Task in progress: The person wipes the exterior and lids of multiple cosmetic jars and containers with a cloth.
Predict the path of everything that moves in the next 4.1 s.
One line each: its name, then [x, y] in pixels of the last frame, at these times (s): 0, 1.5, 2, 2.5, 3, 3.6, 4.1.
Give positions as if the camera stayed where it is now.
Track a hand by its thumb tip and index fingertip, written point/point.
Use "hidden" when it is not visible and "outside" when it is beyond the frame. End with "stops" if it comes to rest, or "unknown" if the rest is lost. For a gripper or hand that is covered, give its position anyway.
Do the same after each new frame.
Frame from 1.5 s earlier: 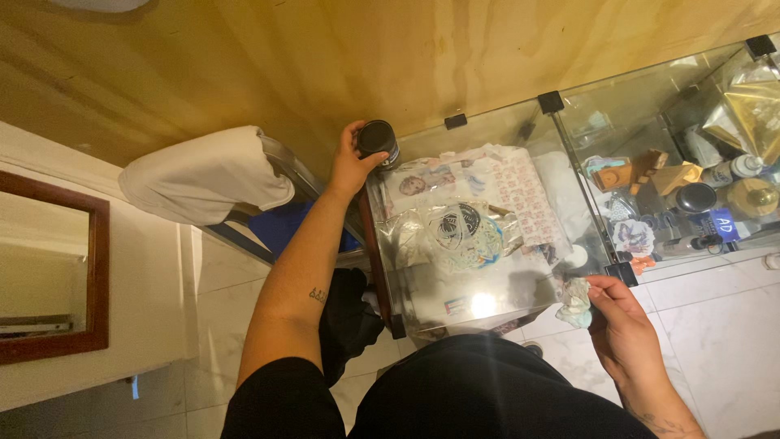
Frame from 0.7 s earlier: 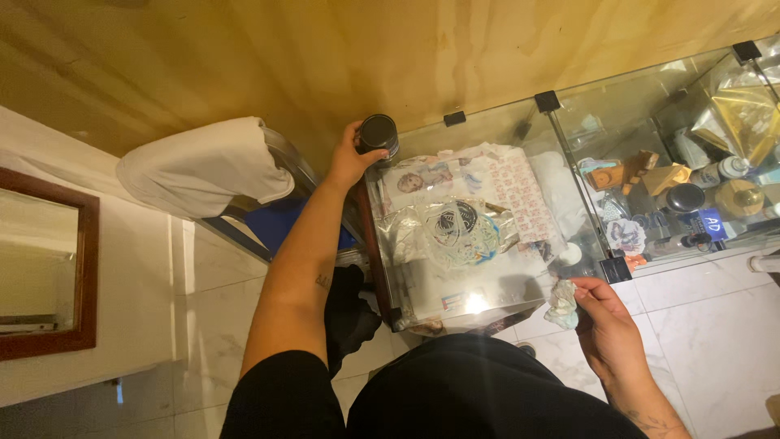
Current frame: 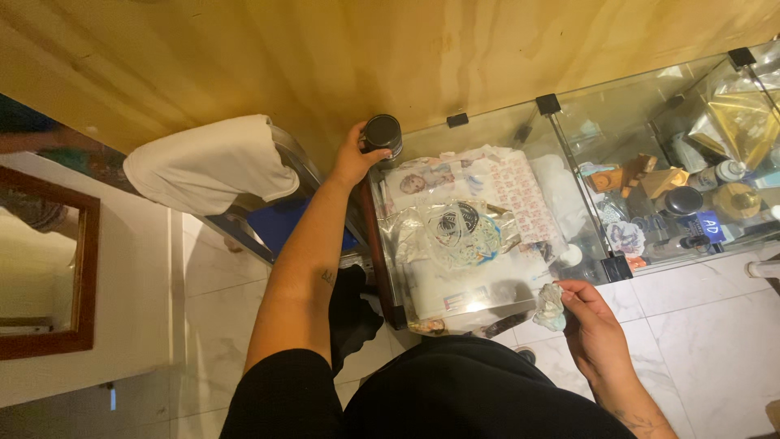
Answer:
crumpled white cloth: [550, 307] [690, 384] outside outside outside outside outside
left hand: [390, 151]/[371, 124] [551, 292]/[562, 295] outside outside outside outside outside
right hand: [563, 294]/[558, 286] [699, 397]/[710, 368] outside outside outside outside outside

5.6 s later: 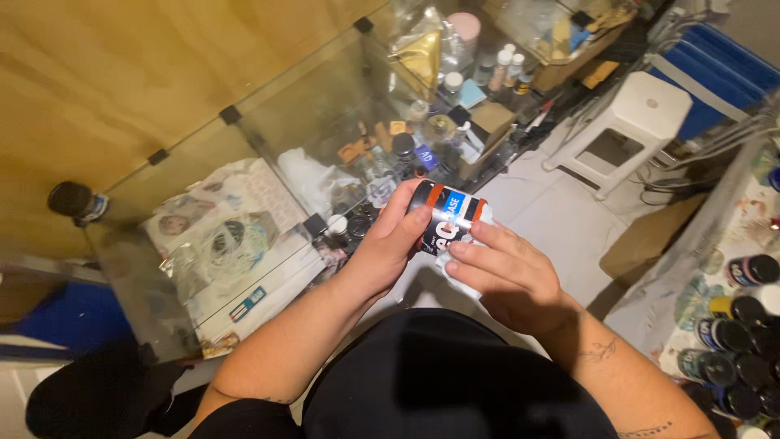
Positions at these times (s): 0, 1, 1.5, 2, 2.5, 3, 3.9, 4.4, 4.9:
crumpled white cloth: [461, 271] [406, 203] [427, 226] [401, 249] [374, 231] [406, 266] [368, 270] [355, 261] [365, 289]
orange jar with black lid: [446, 217] [381, 216] [397, 220] [372, 226] [362, 253] [372, 277] [348, 262] [352, 274] [348, 273]
left hand: [422, 207]/[437, 186] [375, 212]/[363, 179] [402, 218]/[384, 189] [387, 241]/[357, 187] [405, 281]/[333, 201] [408, 316]/[356, 213] [398, 290]/[311, 204] [392, 312]/[321, 213] [391, 296]/[307, 222]
right hand: [472, 281]/[449, 271] [404, 207]/[393, 195] [439, 234]/[415, 224] [415, 274]/[401, 269] [372, 229]/[362, 222] [408, 288]/[403, 287] [367, 280]/[355, 274] [353, 271]/[343, 265] [357, 300]/[349, 295]

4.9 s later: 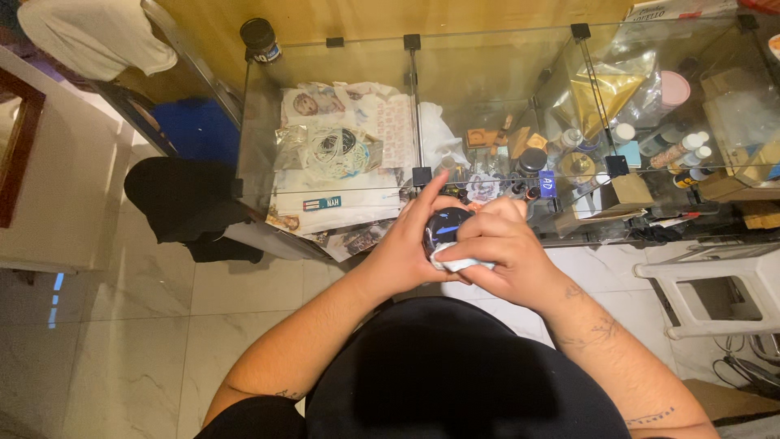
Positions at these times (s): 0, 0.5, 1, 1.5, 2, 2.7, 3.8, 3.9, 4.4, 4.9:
crumpled white cloth: [458, 260] [489, 217] [515, 241] [503, 281] [551, 239] [549, 277] [541, 250] [549, 260] [553, 255] [540, 270]
orange jar with black lid: [450, 237] [462, 249] [473, 231] [490, 242] [516, 261] [511, 268] [546, 287] [542, 290] [541, 281] [506, 265]
left hand: [470, 280]/[444, 173] [485, 294]/[438, 181] [486, 252]/[453, 191] [466, 226]/[472, 205] [478, 239]/[494, 217] [502, 239]/[508, 247] [565, 328]/[562, 257] [550, 329]/[556, 264] [537, 311]/[527, 242] [505, 287]/[489, 242]
right hand: [446, 264]/[441, 254] [474, 216]/[472, 217] [510, 227]/[507, 232] [505, 307]/[489, 282] [547, 249]/[534, 237] [538, 318]/[532, 319] [556, 254]/[528, 242] [550, 261]/[516, 257] [528, 316]/[550, 250] [524, 278]/[533, 264]

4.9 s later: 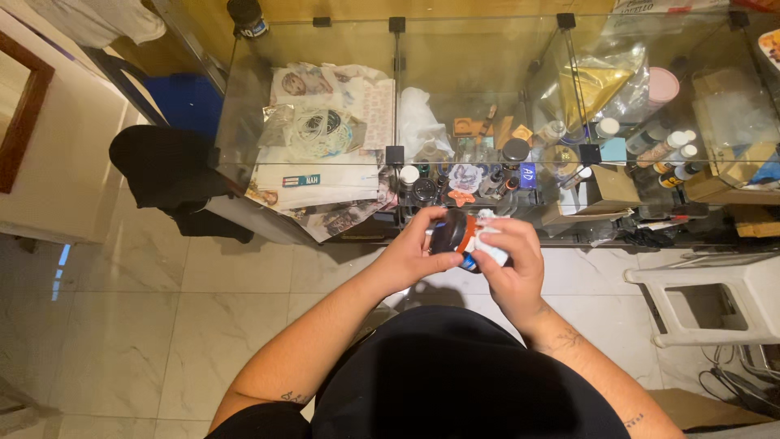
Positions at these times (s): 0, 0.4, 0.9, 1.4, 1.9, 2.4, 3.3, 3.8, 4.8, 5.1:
crumpled white cloth: [489, 241] [423, 178] hidden hidden hidden hidden [317, 32] [383, 168] outside outside
dark jar with black lid: [249, 17] [249, 17] [249, 17] [249, 17] [267, 34] [261, 25] [263, 19] stops
orange jar with black lid: [458, 238] [384, 182] [286, 92] [281, 26] [293, 21] stops
left hand: [456, 259]/[447, 216] [385, 195]/[372, 158] [283, 105]/[287, 70] [233, 25]/[233, 14] [265, 37]/[254, 30] [256, 29]/[249, 25] [226, 49]/[223, 42] [337, 151]/[348, 145] outside outside
right hand: [473, 250]/[482, 236] [425, 177]/[435, 182] [286, 117]/[290, 76] [281, 47]/[287, 9] [295, 44]/[298, 3] [292, 46]/[297, 2] [304, 41]/[315, 14] [378, 167]/[380, 155] outside outside

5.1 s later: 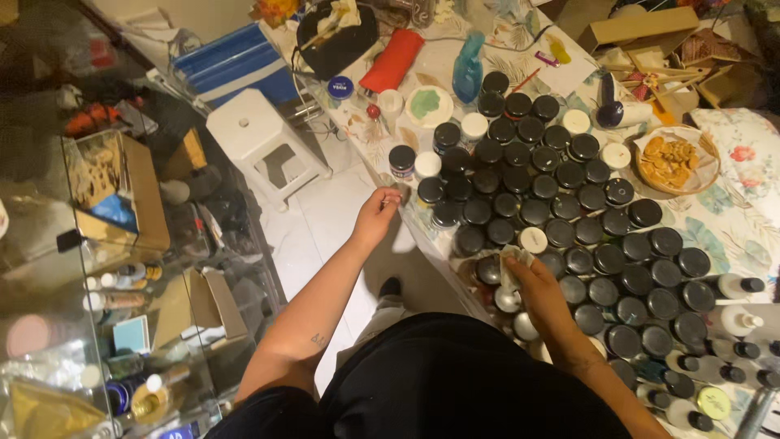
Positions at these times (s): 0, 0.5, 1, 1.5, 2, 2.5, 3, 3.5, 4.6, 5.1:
crumpled white cloth: [513, 268] [470, 219] [461, 226] [350, 355] outside outside outside outside outside outside
pink jar with black lid: [401, 161] [405, 161] [377, 170] [354, 369] outside outside outside outside outside outside
left hand: [395, 201]/[399, 195] [403, 175]/[404, 144] [385, 181]/[368, 152] [372, 395]/[328, 316] outside outside outside outside outside outside
right hand: [512, 259]/[507, 260] [468, 207]/[463, 211] [458, 218]/[454, 211] [360, 393]/[334, 332] outside outside outside outside outside outside

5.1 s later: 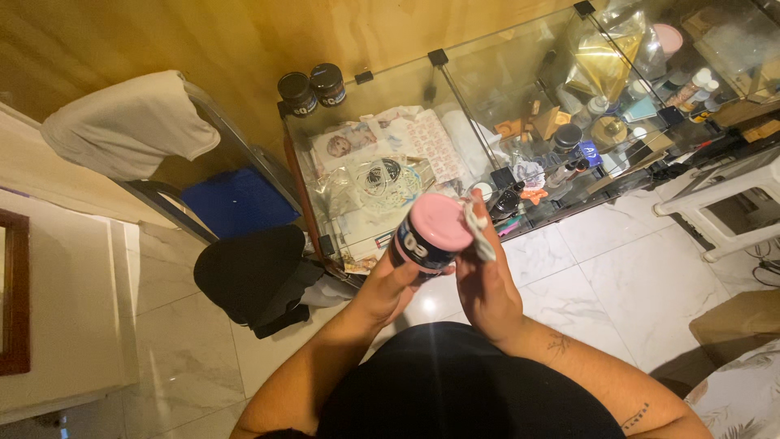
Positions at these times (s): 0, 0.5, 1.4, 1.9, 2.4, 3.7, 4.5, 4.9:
crumpled white cloth: [478, 229] [473, 201] [422, 233] [441, 253] [499, 252] [499, 300] [510, 322] [547, 279]
pink jar with black lid: [433, 233] [417, 246] [426, 266] [429, 282] [443, 277] [434, 276] [443, 289] [460, 296]
left hand: [419, 265]/[436, 220] [426, 278]/[404, 206] [451, 289]/[399, 218] [458, 322]/[399, 220] [457, 325]/[410, 220] [458, 313]/[435, 223] [466, 319]/[452, 236] [458, 315]/[452, 238]
right hand: [488, 260]/[473, 205] [498, 210]/[482, 192] [440, 248]/[421, 232] [477, 292]/[445, 285] [516, 217]/[499, 199] [463, 300]/[456, 302] [467, 318]/[461, 316] [554, 268]/[526, 283]

